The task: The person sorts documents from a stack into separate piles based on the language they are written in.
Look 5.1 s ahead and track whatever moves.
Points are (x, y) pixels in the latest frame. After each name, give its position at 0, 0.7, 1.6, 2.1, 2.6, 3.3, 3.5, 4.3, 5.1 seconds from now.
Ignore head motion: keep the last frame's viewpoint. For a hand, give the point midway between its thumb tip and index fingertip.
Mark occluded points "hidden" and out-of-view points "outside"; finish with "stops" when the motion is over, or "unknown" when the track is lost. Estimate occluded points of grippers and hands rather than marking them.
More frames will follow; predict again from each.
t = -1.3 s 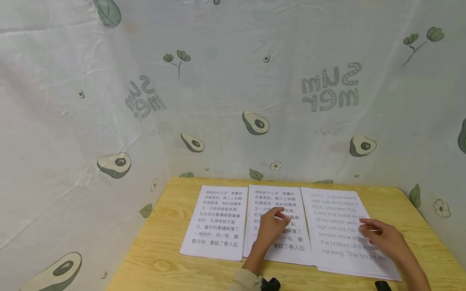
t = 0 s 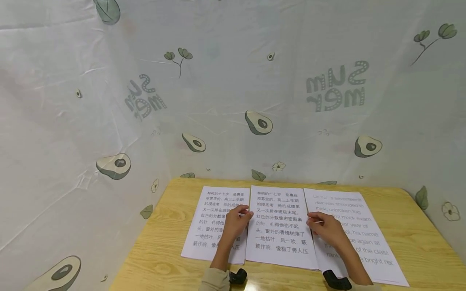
white sheet with Chinese text: (280, 224) (280, 224) (279, 224) (278, 222) (279, 223) (279, 224) (279, 223) (280, 222) (259, 219)
left hand: (255, 210) (256, 213) (257, 215) (259, 212) (258, 212) (257, 215) (257, 214) (258, 212) (236, 211)
right hand: (311, 218) (313, 221) (311, 221) (308, 219) (310, 219) (312, 223) (311, 222) (309, 218) (291, 217)

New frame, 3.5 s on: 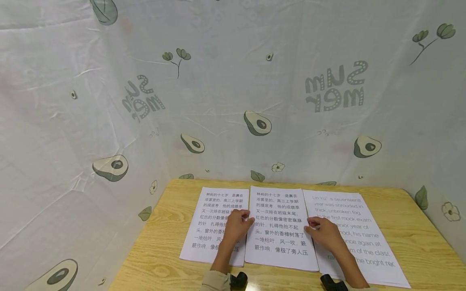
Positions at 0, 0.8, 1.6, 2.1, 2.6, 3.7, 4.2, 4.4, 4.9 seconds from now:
white sheet with Chinese text: (279, 225) (279, 224) (258, 220) (241, 223) (227, 221) (219, 222) stops
left hand: (257, 216) (258, 214) (236, 213) (219, 216) (205, 215) (198, 215) (196, 211) (201, 210) (220, 209)
right hand: (311, 223) (309, 219) (290, 219) (273, 221) (258, 219) (250, 220) (256, 218) (259, 218) (275, 218)

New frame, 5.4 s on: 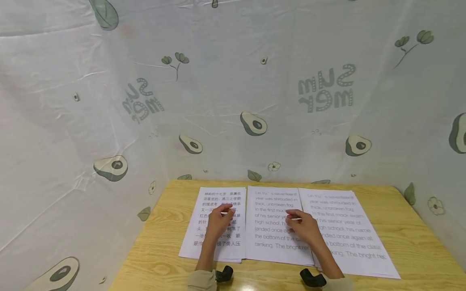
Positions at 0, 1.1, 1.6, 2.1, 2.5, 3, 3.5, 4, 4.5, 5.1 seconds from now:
white sheet with English text: (276, 222) (276, 222) (276, 222) (276, 222) (276, 221) (276, 219) (278, 216) (292, 219) (309, 222) (330, 228)
left hand: (238, 208) (254, 211) (253, 214) (255, 213) (257, 211) (254, 211) (254, 209) (267, 213) (283, 215) (301, 219)
right hand: (290, 216) (309, 219) (308, 221) (307, 221) (305, 219) (308, 217) (311, 215) (325, 218) (343, 222) (366, 226)

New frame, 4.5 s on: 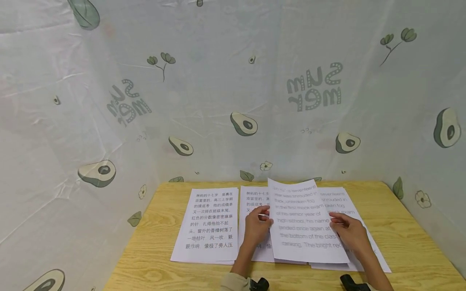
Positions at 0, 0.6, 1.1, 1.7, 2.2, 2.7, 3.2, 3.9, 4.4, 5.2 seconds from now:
white sheet with English text: (301, 221) (322, 225) (331, 226) (338, 227) (332, 226) stops
left hand: (276, 214) (294, 218) (303, 218) (309, 219) (298, 218) (273, 214) (252, 213) (244, 213) (245, 216) (246, 219)
right hand: (335, 219) (357, 222) (366, 222) (373, 224) (367, 224) (348, 220) (321, 216) (299, 217) (300, 220) (299, 222)

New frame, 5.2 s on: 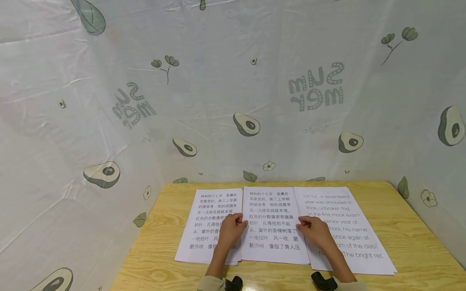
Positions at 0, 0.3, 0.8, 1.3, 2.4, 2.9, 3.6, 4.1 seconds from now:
white sheet with Chinese text: (272, 222) (272, 222) (271, 222) (272, 220) (265, 213) (243, 212) (219, 218) (216, 221)
left hand: (250, 219) (250, 218) (252, 216) (250, 216) (241, 213) (220, 212) (198, 216) (195, 218)
right hand: (303, 222) (303, 221) (300, 219) (301, 214) (295, 210) (273, 210) (249, 215) (246, 217)

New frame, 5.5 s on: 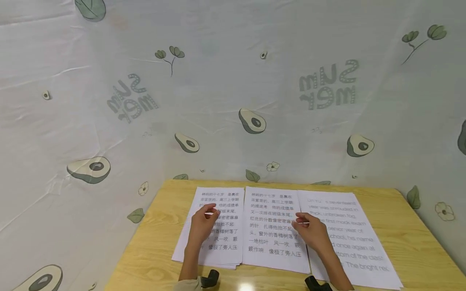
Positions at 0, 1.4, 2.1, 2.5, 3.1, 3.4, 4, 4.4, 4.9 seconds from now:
white sheet with Chinese text: (274, 226) (274, 226) (280, 224) (282, 223) stops
left hand: (222, 208) (249, 215) stops
right hand: (298, 219) (310, 223) (307, 226) (304, 224) (305, 220) (308, 220) (307, 223) stops

